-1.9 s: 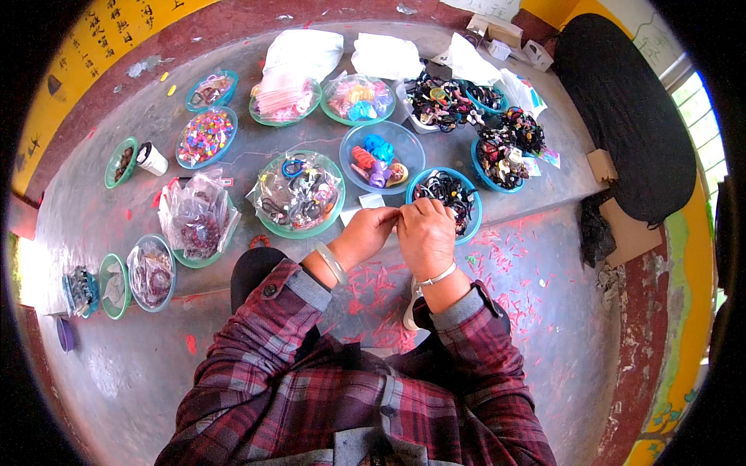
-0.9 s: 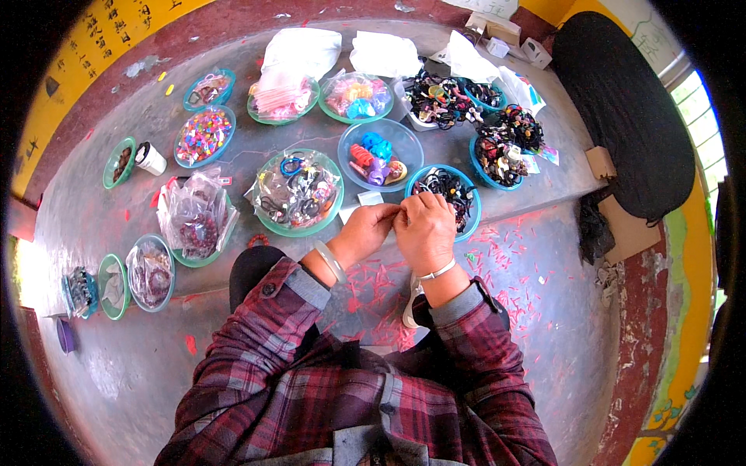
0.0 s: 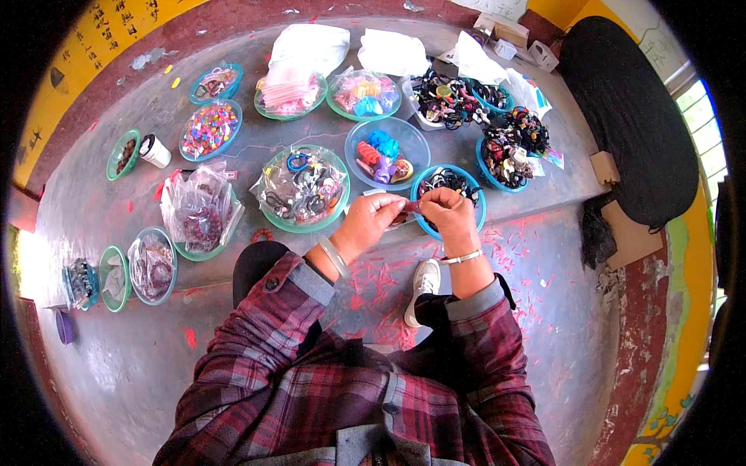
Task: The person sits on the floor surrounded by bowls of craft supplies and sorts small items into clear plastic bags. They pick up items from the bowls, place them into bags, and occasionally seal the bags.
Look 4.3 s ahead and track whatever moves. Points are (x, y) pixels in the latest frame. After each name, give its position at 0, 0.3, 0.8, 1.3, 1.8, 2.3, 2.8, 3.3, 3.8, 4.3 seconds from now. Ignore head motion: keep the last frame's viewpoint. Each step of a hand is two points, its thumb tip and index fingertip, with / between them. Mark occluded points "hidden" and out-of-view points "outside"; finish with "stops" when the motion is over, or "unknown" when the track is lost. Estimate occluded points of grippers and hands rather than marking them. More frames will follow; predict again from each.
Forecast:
thin peel-off adhesive backing strip: (413, 206) (439, 205) (520, 283) hidden hidden hidden hidden hidden hidden hidden
left hand: (402, 203)/(409, 206) (388, 192)/(399, 196) (388, 195)/(398, 199) (394, 199)/(403, 203) (391, 199)/(400, 203) (391, 200)/(399, 205) (390, 196)/(401, 201) (383, 189)/(396, 193) (401, 203)/(408, 200) (397, 199)/(408, 200)
right hand: (423, 205)/(421, 203) (466, 205)/(463, 204) (520, 290)/(523, 289) (526, 332)/(525, 327) (558, 323)/(543, 318) (508, 345)/(501, 342) (519, 235)/(518, 224) (416, 202)/(414, 201) (423, 202)/(420, 200) (425, 205)/(422, 200)

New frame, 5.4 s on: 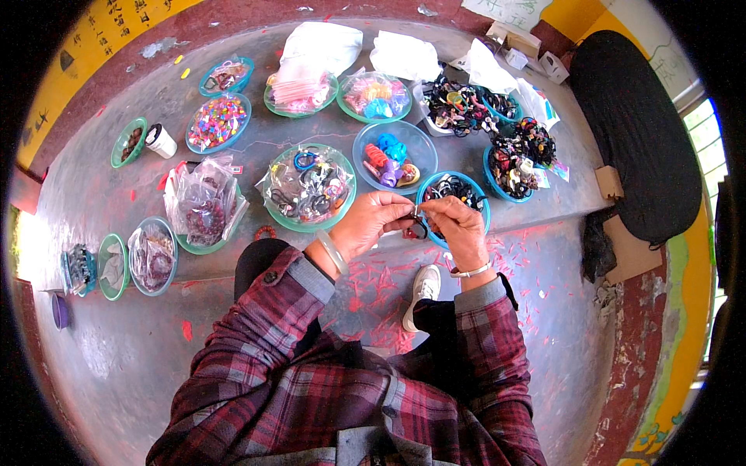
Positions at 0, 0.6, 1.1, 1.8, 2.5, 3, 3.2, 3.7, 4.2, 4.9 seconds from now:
clear bag with black hair tie: (414, 226) (412, 224) (410, 223) (408, 221) (412, 227) (412, 228) (412, 225) (335, 170) (317, 185) hidden
left hand: (406, 205)/(414, 207) (407, 206)/(412, 210) (405, 200)/(413, 206) (400, 198)/(410, 203) (406, 210)/(411, 213) (404, 205)/(409, 212) (404, 205)/(408, 211) (328, 165)/(332, 166) (305, 176)/(304, 173) (296, 177)/(296, 171)
right hand: (435, 217)/(426, 206) (418, 211)/(419, 208) (431, 208)/(428, 206) (428, 207)/(425, 205) (429, 212)/(427, 210) (431, 206)/(428, 206) (433, 203)/(429, 204) (444, 197)/(437, 199) (441, 201)/(432, 204) (433, 206)/(426, 209)

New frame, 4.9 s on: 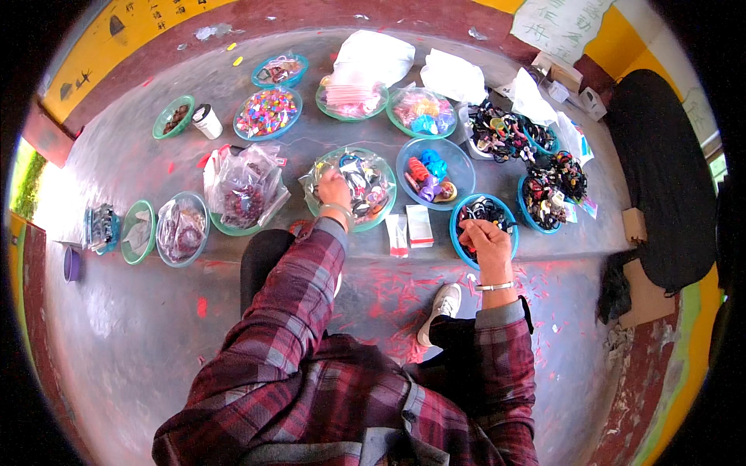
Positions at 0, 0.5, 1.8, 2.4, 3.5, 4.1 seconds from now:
small clear bag with red strip: (397, 234) (398, 235) (450, 228) (468, 227) (457, 229) (454, 227)
left hand: (338, 177)/(339, 172) (388, 232)/(387, 231) (440, 238)/(440, 236) (454, 236)/(464, 230) (447, 226)/(453, 233) (444, 224)/(451, 227)
right hand: (469, 223)/(462, 226) (471, 227)/(463, 228) (459, 224)/(468, 228) (471, 222)/(470, 221) (473, 219)/(475, 220) (464, 224)/(478, 218)

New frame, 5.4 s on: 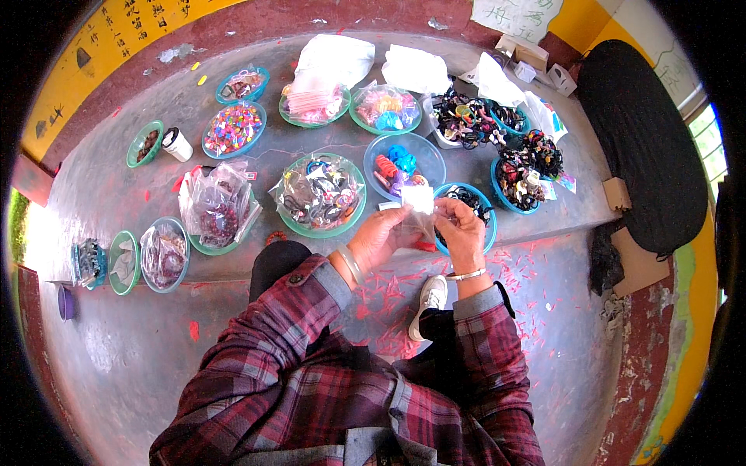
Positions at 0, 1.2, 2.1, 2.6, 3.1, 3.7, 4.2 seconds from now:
small clear bag with red strip: (417, 218) (417, 234) (457, 210) (439, 212) (422, 207) (418, 208) (420, 216)
left hand: (404, 205)/(420, 208) (413, 221)/(425, 231) (381, 230)/(380, 229) (409, 229)/(413, 223) (412, 214)/(417, 213) (401, 200)/(411, 211) (412, 209)/(417, 212)
right hand: (435, 218)/(435, 211) (431, 221)/(428, 219) (465, 207)/(460, 208) (460, 208)/(453, 208) (450, 212)/(444, 208) (433, 223)/(432, 214) (436, 214)/(430, 214)

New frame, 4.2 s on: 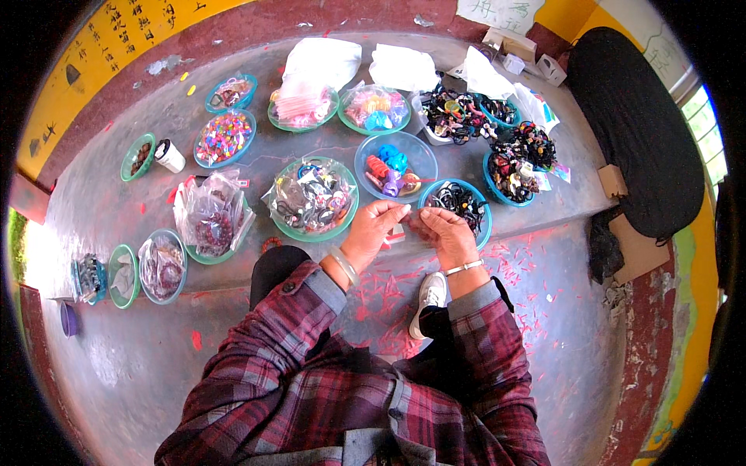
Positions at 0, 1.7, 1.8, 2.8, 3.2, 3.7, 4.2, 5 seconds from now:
small clear bag with red strip: (413, 214) (411, 212) (414, 213) (409, 199) (435, 198) (419, 197) (413, 197) (406, 203)
left hand: (404, 208)/(409, 211) (404, 214)/(406, 215) (406, 215)/(409, 218) (408, 222)/(404, 210) (420, 241)/(420, 218) (408, 221)/(409, 221) (404, 218)/(402, 217) (403, 215)/(408, 214)
right hand: (429, 212)/(422, 212) (415, 223)/(418, 223) (420, 219)/(422, 220) (408, 217)/(409, 213) (428, 211)/(427, 211) (422, 220)/(420, 221) (416, 224)/(415, 224) (409, 233)/(411, 229)

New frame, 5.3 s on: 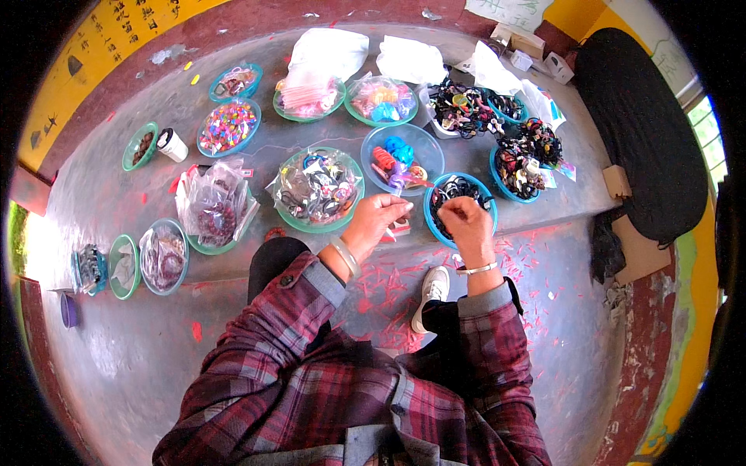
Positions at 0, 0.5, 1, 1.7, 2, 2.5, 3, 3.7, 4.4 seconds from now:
small clear bag with red strip: (410, 193) (418, 214) (420, 218) (416, 220) (417, 225) (414, 232) (416, 231) (409, 235) (405, 230)
left hand: (408, 207)/(411, 208) (414, 218)/(413, 219) (417, 224)/(416, 220) (410, 230)/(410, 229) (409, 232)/(415, 228) (409, 239)/(423, 230) (412, 236)/(420, 227) (406, 232)/(422, 223) (409, 221)/(415, 214)
right hand: (442, 213)/(445, 207) (435, 214)/(436, 204) (431, 220)/(434, 216) (434, 219)/(437, 220) (423, 226)/(426, 224) (423, 231)/(423, 232) (422, 234)/(421, 233) (420, 233)/(417, 224) (419, 234)/(413, 221)

